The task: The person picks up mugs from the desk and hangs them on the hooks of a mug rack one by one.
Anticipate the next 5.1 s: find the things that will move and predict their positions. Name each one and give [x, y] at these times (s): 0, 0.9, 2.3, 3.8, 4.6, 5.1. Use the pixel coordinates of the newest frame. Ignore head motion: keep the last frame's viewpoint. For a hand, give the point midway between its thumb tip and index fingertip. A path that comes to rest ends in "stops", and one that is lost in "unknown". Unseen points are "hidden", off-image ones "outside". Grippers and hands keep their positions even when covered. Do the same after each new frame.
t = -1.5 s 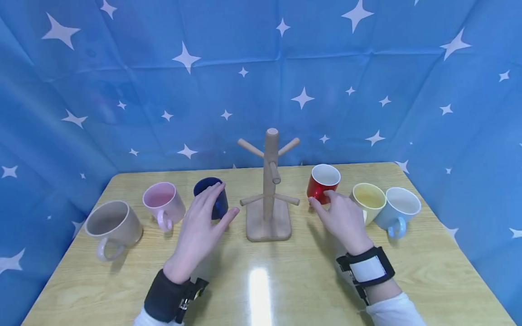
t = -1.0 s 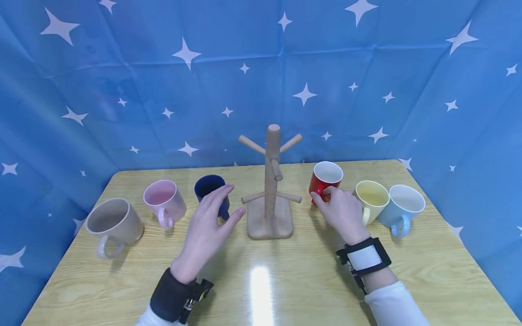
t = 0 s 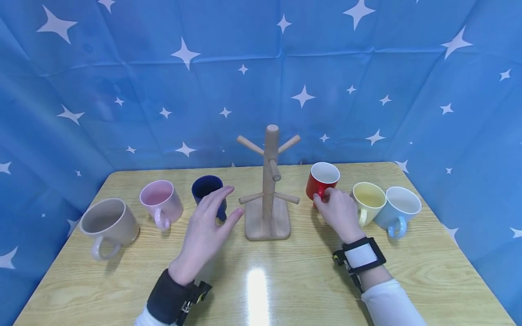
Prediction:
red mug with white interior: [323, 180] [320, 185] [325, 188] [277, 216] [266, 220] [263, 220]
left hand: [237, 199] [230, 194] [244, 187] [276, 204] [271, 208] [269, 206]
right hand: [318, 198] [324, 189] [349, 174] [299, 198] [287, 205] [284, 206]

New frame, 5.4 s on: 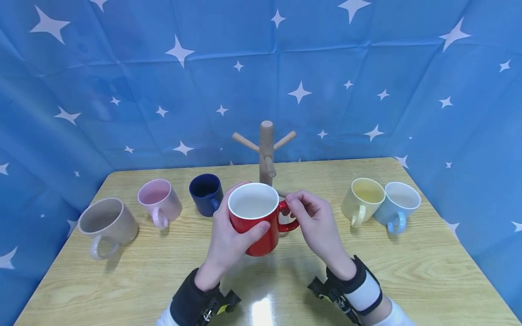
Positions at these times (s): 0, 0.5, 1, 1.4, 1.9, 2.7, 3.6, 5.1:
red mug with white interior: [254, 216] [244, 210] [225, 203] [221, 202] [220, 200] [219, 210] [222, 212] [230, 218]
left hand: [260, 200] [248, 195] [228, 191] [221, 185] [219, 185] [214, 193] [216, 195] [223, 202]
right hand: [283, 202] [292, 183] [290, 154] [272, 134] [264, 129] stops

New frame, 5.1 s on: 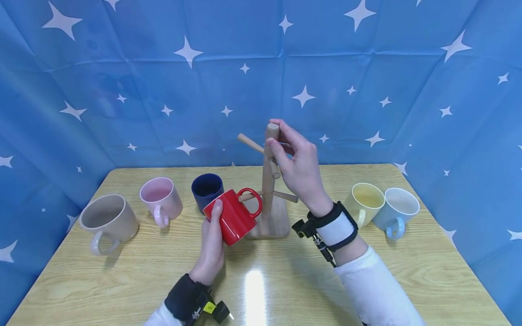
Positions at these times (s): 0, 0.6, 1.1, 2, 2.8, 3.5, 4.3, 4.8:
red mug with white interior: [232, 217] [239, 219] [243, 218] [246, 217] [248, 213] [248, 212] stops
left hand: [225, 201] [231, 205] [235, 206] [235, 204] stops

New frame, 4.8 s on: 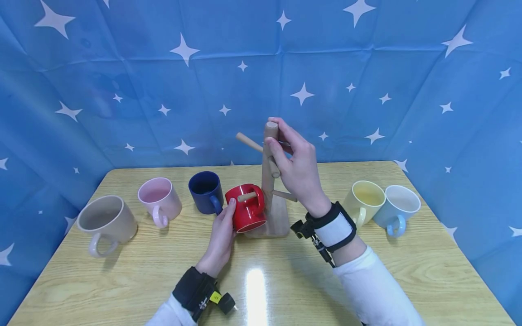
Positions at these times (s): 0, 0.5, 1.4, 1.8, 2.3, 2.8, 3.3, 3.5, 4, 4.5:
left hand: [235, 200] [235, 201] [233, 204] [227, 211] [223, 215] [216, 206] [220, 203] [220, 204] [207, 203] [191, 198]

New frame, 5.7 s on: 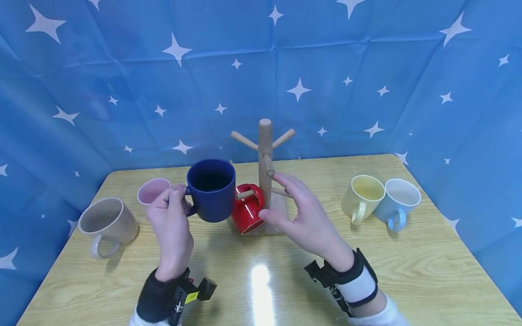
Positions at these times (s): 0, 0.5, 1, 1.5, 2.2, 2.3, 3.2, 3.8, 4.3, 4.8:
dark blue mug: [211, 190] [229, 197] [248, 206] [258, 210] [265, 214] [265, 214] [269, 212] [282, 211] [301, 210] [321, 203]
left hand: [181, 198] [196, 204] [215, 209] [225, 212] [234, 215] [234, 214] [239, 212] [246, 211] [251, 207] [241, 190]
right hand: [265, 192] [259, 201] [257, 203] [253, 208] [254, 209] [254, 209] [260, 206] [272, 205] [291, 201] [314, 191]

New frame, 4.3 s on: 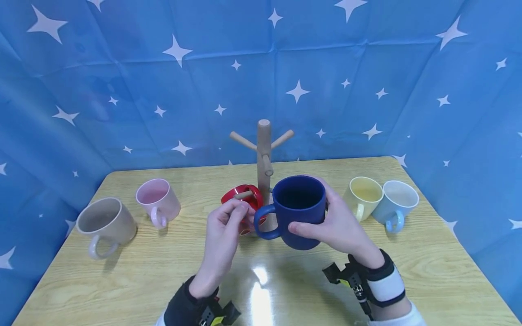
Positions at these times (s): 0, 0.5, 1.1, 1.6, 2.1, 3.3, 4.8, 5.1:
dark blue mug: [299, 210] [319, 204] [328, 199] [321, 202] [318, 204] [311, 207] [295, 209] [293, 208]
left hand: [249, 207] [240, 190] [250, 140] [265, 127] stops
right hand: [290, 201] [312, 191] [323, 185] [318, 187] [313, 188] [309, 192] [299, 194] [297, 194]

